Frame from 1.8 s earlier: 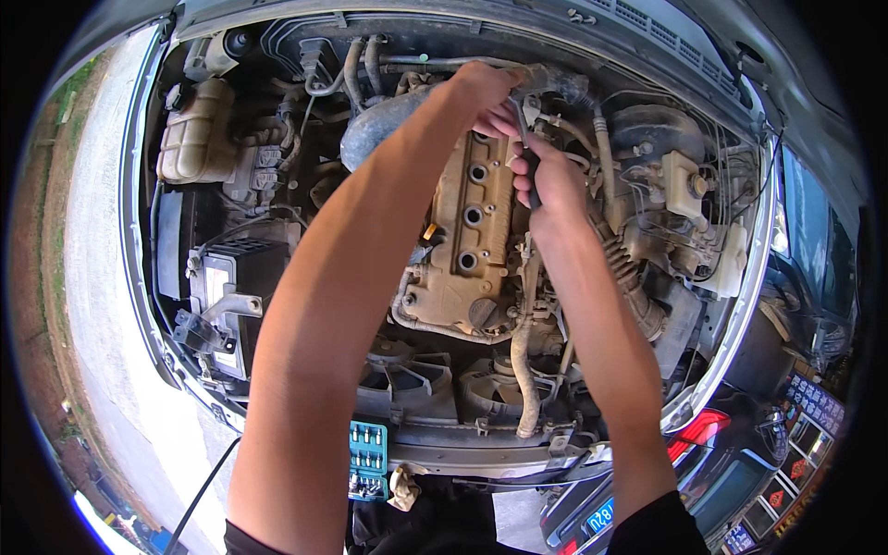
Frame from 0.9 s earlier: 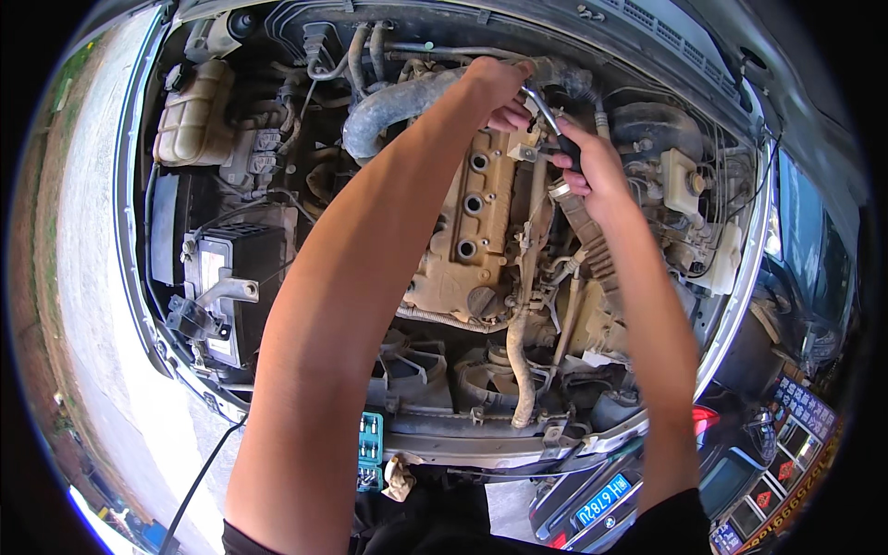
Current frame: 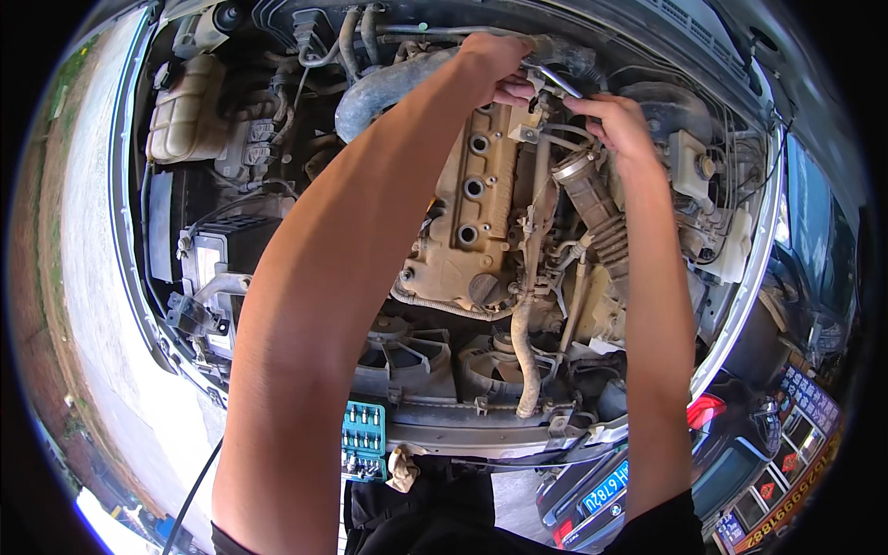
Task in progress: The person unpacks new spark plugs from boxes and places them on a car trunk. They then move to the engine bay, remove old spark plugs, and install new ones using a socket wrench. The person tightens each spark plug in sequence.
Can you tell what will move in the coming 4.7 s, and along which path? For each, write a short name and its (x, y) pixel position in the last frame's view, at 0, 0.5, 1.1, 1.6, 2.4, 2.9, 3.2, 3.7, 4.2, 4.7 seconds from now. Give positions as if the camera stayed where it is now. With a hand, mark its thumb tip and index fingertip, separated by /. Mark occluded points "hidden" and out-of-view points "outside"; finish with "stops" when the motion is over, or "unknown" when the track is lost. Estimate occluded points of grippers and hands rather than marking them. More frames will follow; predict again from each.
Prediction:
black-handled ratchet socket wrench with extension: (569, 90) (576, 71) (642, 95) (616, 87) (552, 143) (481, 171) (549, 143) (559, 147) (557, 140) (563, 144)
left hand: (529, 45)/(522, 67) (528, 36)/(510, 46) (599, 23)/(566, 45) (559, 25)/(548, 47) (531, 96)/(513, 140) (525, 96)/(511, 126) (535, 102)/(521, 141) (532, 98)/(520, 135) (533, 104)/(513, 143) (529, 96)/(520, 120)
right hand: (567, 101)/(574, 105) (576, 78)/(591, 72) (639, 115)/(645, 117) (620, 108)/(632, 108) (541, 159)/(550, 176) (476, 152)/(474, 176) (552, 153)/(565, 172) (554, 137)/(559, 166) (553, 159)/(559, 167) (563, 162)/(569, 159)

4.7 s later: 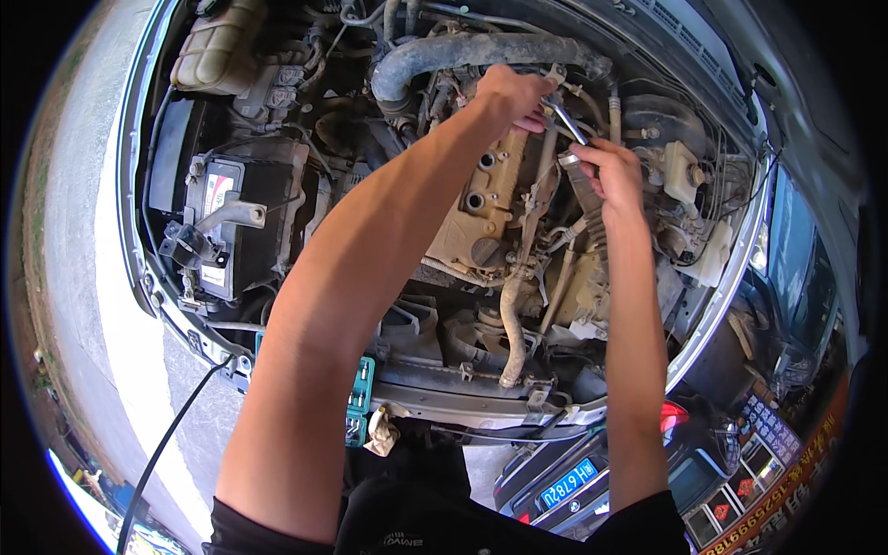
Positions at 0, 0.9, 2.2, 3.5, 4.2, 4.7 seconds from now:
black-handled ratchet socket wrench with extension: (576, 132) (587, 114) (612, 180) (546, 187) (518, 189) (532, 192)
left hand: (553, 86)/(540, 105) (555, 83)/(538, 107) (601, 109)/(546, 136) (564, 129)/(524, 164) (559, 129)/(512, 158) (550, 131)/(517, 157)
right hand: (574, 147)/(578, 146) (590, 139)/(598, 130) (603, 226)/(614, 227) (539, 199)/(543, 220) (510, 179)/(512, 202) (554, 186)/(531, 206)

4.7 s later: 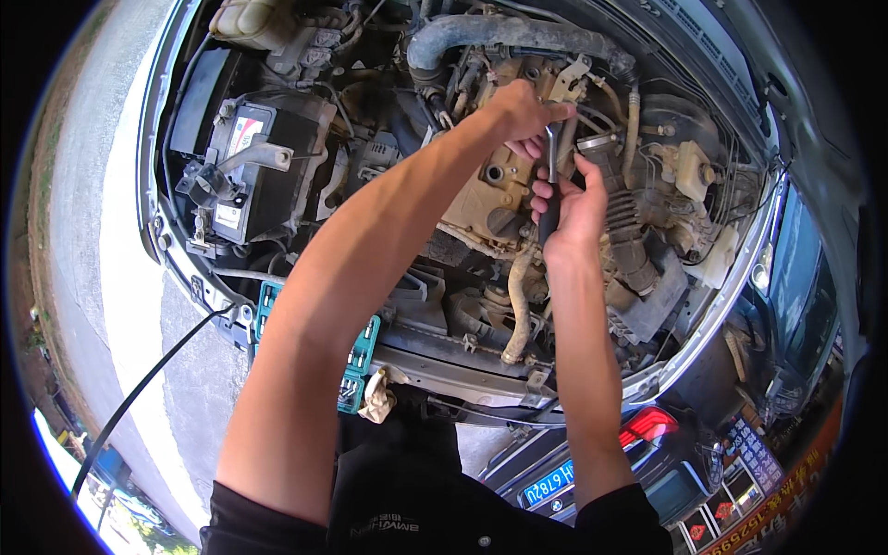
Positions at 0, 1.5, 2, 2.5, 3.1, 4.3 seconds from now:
black-handled ratchet socket wrench with extension: (552, 166) (608, 157) (641, 185) (611, 193) (552, 214) (506, 215)
left hand: (574, 111)/(540, 133) (596, 104)/(551, 129) (634, 123)/(573, 148) (627, 132)/(586, 145) (550, 174)/(523, 169) (565, 161)/(516, 183)
right hand: (574, 161)/(550, 179) (610, 169)/(613, 177) (644, 204)/(640, 208) (607, 218)/(591, 231) (538, 230)/(545, 239) (498, 195)/(512, 217)

